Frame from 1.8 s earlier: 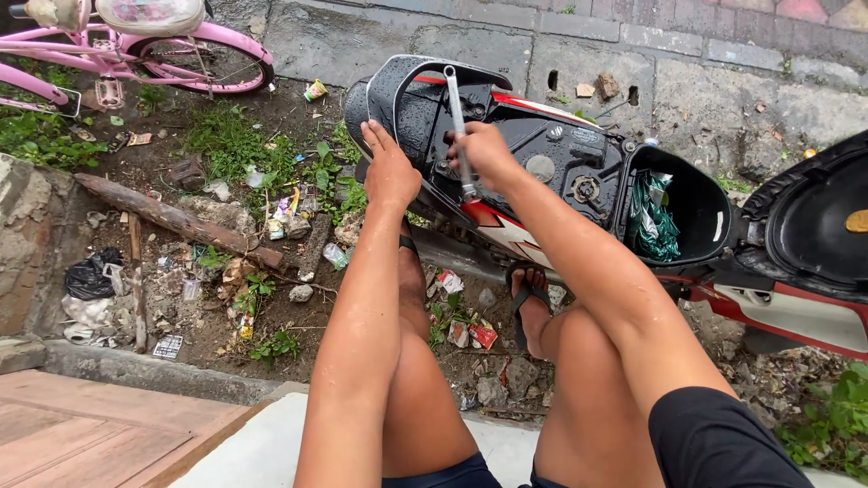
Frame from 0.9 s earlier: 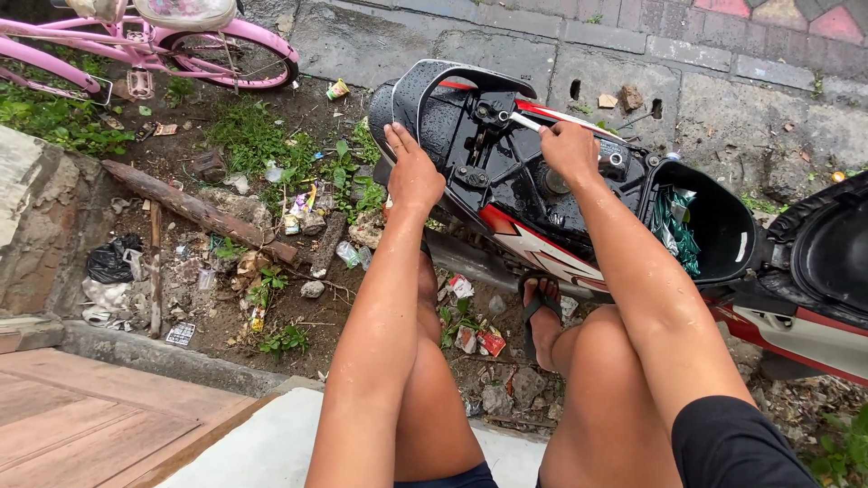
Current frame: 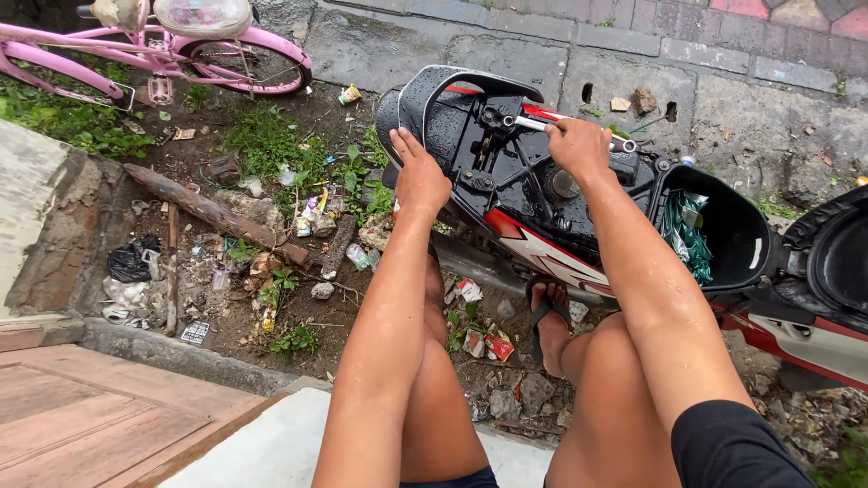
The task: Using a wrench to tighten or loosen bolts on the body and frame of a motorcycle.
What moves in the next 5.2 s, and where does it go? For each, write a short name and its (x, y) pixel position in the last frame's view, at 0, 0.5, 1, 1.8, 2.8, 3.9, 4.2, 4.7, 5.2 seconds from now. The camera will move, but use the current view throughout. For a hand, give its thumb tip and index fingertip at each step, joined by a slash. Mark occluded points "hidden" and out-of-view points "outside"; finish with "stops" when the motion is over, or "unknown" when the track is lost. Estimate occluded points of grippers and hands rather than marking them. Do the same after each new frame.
silver ring wrench: (570, 133) (573, 121) (571, 113) (543, 157) (565, 128) (485, 147) (497, 157) stops
right hand: (550, 126)/(551, 132) (552, 117)/(558, 121) (546, 112)/(553, 114) (532, 149)/(531, 162) (531, 118)/(540, 130) (493, 134)/(479, 142) (500, 141)/(488, 148) stops

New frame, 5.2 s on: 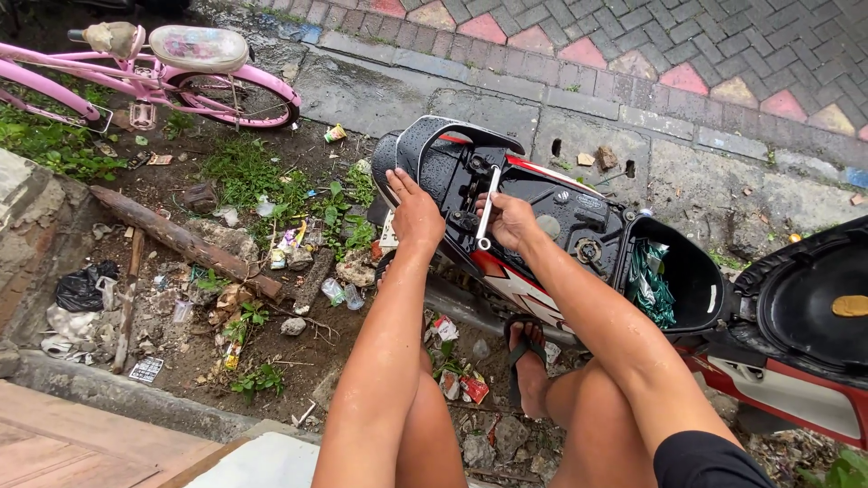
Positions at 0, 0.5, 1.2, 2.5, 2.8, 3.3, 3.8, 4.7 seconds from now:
silver ring wrench: (490, 203) (506, 168) (553, 176) (549, 166) (504, 217) (514, 158) (558, 171) (482, 214)
right hand: (493, 192)/(483, 194) (502, 156)/(493, 165) (522, 170)/(529, 174) (520, 167)/(523, 168) (493, 201)/(494, 217) (513, 147)/(501, 147) (526, 170)/(529, 171) (481, 191)/(479, 203)

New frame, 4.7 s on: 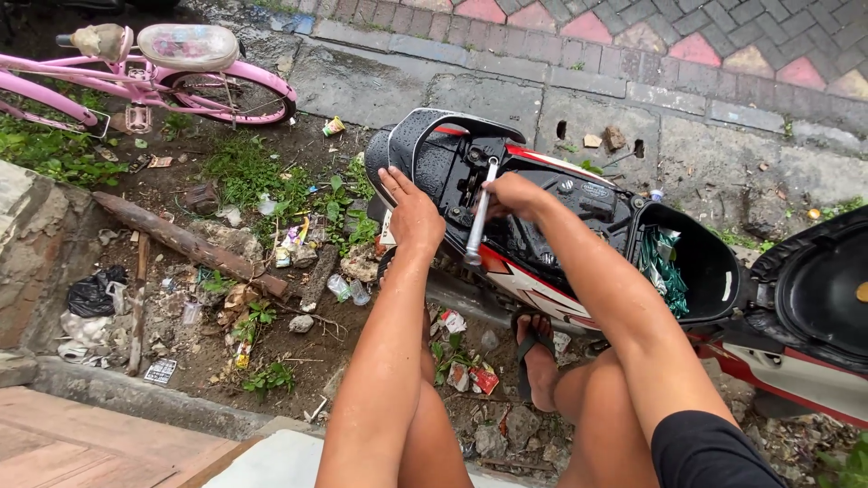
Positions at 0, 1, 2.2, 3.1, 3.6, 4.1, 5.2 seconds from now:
silver ring wrench: (483, 207) (563, 162) (554, 157) (478, 172) (556, 170) (552, 169) (479, 200)
right hand: (480, 183)/(479, 196) (530, 147)/(532, 151) (516, 154)/(519, 158) (475, 153)/(468, 155) (517, 155)/(524, 161) (513, 161)/(518, 167) (479, 177)/(469, 185)

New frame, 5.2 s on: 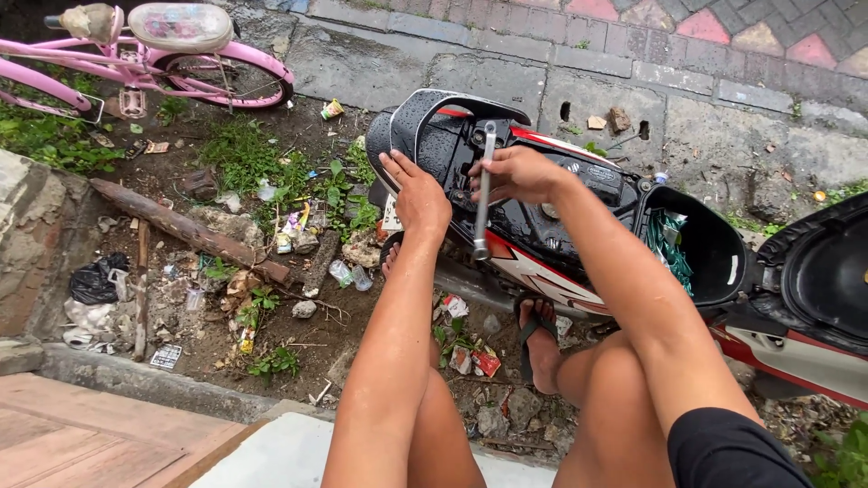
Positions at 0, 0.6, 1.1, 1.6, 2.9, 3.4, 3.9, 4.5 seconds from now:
silver ring wrench: (484, 187) (559, 158) (558, 152) (495, 190) (552, 160) (561, 147) (556, 164) (513, 188)
right hand: (485, 163)/(475, 172) (523, 147)/(522, 144) (524, 146)/(521, 145) (499, 160)/(480, 173) (538, 144)/(532, 167) (532, 140)/(545, 146) (531, 150)/(544, 167) (515, 181)/(501, 197)

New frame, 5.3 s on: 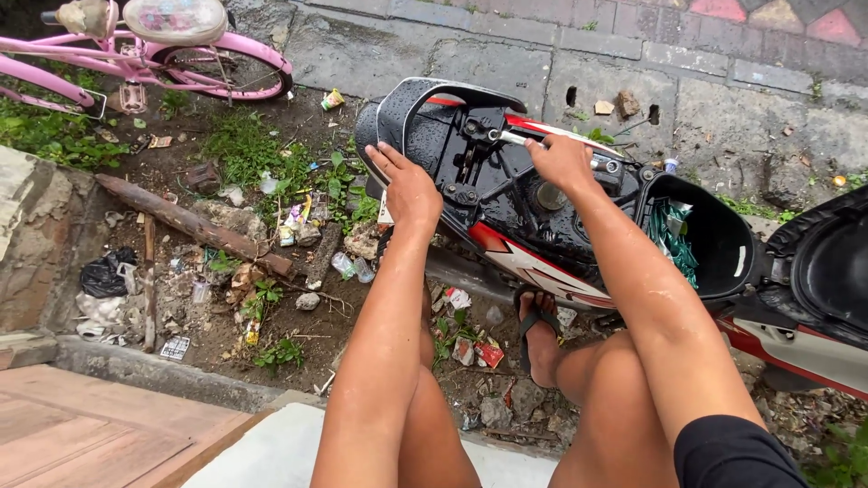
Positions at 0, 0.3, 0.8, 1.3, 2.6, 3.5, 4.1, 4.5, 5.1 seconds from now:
silver ring wrench: (552, 150) (557, 141) (556, 124) (557, 117) (554, 151) (553, 157) (859, 169) outside outside
black motorcycle seat: (827, 260) (827, 260) (827, 260) (827, 260) (827, 260) (827, 260) (827, 260) outside outside
left hand: (415, 195)/(383, 147) (418, 197)/(382, 148) (419, 200)/(382, 149) (419, 201)/(384, 150) (418, 202)/(386, 146) (421, 196)/(386, 149) (415, 188)/(378, 146) (431, 232)/(402, 195) (723, 328)/(718, 256)
right hand: (528, 142)/(539, 154) (531, 138)/(539, 145) (529, 125)/(537, 129) (528, 123)/(536, 122) (530, 146)/(551, 156) (535, 149)/(551, 159) (825, 159)/(786, 165) outside outside

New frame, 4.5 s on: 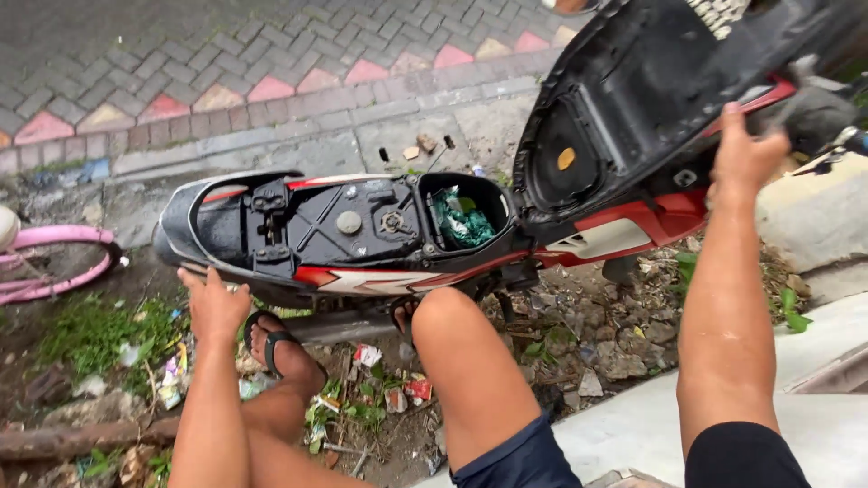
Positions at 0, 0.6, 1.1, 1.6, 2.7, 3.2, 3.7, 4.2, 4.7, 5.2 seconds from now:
silver ring wrench: (497, 124) (562, 138) (412, 229) (412, 222) (413, 223) (394, 229) (399, 229) (398, 230) (371, 244) (358, 265)
black motorcycle seat: (651, 95) (561, 82) (389, 166) (397, 208) (392, 211) (380, 216) (382, 211) (382, 220) stops
left hand: (244, 284)/(210, 269) (390, 225)/(373, 190) (300, 171)/(284, 176) (279, 203)/(233, 211) (229, 217)/(218, 219) (241, 220)/(201, 228) (171, 100)/(188, 114) (222, 198)/(230, 223) (315, 282)/(303, 263) (299, 310)/(305, 301)
right hand: (735, 101)/(756, 119) (541, 151)/(585, 127) (386, 238)/(408, 193) (398, 220)/(401, 205) (395, 221)/(396, 216) (380, 228)/(380, 221) (387, 227)/(388, 222) (385, 225)/(387, 224) (362, 247)/(356, 231) (352, 271)/(350, 254)

